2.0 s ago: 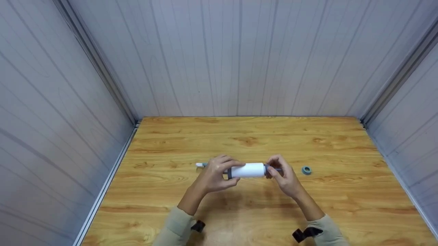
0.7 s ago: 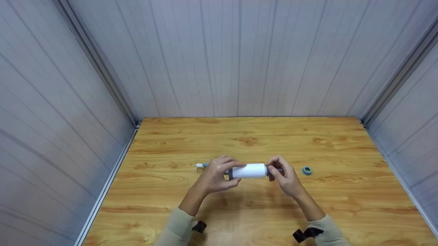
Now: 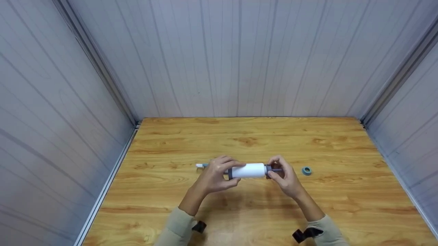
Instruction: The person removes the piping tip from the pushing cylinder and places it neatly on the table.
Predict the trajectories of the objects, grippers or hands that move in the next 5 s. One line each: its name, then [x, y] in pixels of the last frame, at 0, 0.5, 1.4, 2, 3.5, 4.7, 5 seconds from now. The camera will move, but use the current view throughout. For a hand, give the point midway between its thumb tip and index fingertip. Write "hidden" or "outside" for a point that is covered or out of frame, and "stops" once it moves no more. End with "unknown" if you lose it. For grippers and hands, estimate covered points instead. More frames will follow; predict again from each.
white piping cylinder with gray end: [245, 171] [245, 171] [244, 171] [244, 171] [236, 172] [224, 180] [222, 181]
left hand: [240, 171] [240, 170] [240, 170] [240, 170] [231, 171] [218, 179] [217, 180]

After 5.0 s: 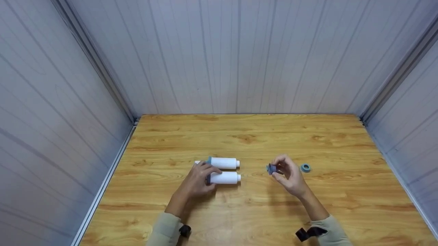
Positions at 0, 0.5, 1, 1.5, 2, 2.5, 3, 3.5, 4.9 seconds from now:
gray screw-on ring: [271, 169] [271, 169] [271, 170] [271, 170] [270, 172] [265, 173] [260, 169] [257, 166] [253, 163]
gray piping tip: [279, 170] [279, 170] [279, 172] [279, 172] [277, 174] [272, 174] [267, 171] [263, 168] [260, 165]
left hand: [216, 177] [215, 180] [215, 181] [216, 181] [218, 178] [224, 171] [232, 165] [240, 162] [249, 162]
right hand: [270, 168] [270, 168] [270, 169] [270, 169] [268, 171] [263, 173] [258, 169] [255, 166] [252, 162]

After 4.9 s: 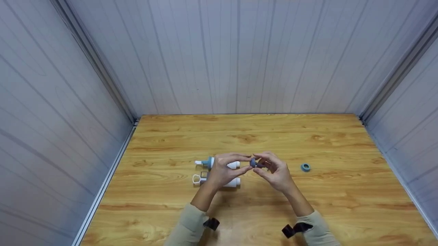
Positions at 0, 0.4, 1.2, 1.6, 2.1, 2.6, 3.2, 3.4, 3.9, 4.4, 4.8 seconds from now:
gray piping tip: [259, 165] [256, 163] [255, 163] [255, 163] [255, 164] [254, 163] [254, 163] [255, 163] [250, 163] stops

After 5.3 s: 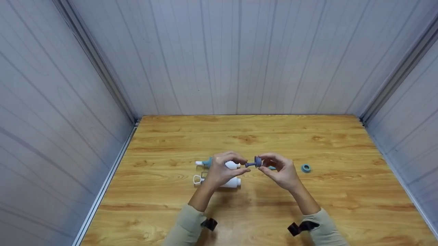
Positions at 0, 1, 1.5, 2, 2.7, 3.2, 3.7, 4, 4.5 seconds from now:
gray screw-on ring: [258, 162] [277, 162] [293, 163] [306, 162] [310, 172] [312, 177] [312, 182] [312, 184] [311, 186]
gray piping tip: [251, 164] [260, 164] [265, 165] [273, 165] [277, 172] [278, 176] [276, 180] [275, 181] [274, 183]
left hand: [246, 164] [253, 164] [259, 165] [267, 165] [272, 172] [272, 175] [271, 179] [270, 181] [268, 182]
right hand: [258, 162] [278, 162] [293, 163] [307, 163] [309, 172] [310, 177] [311, 181] [310, 184] [310, 185]

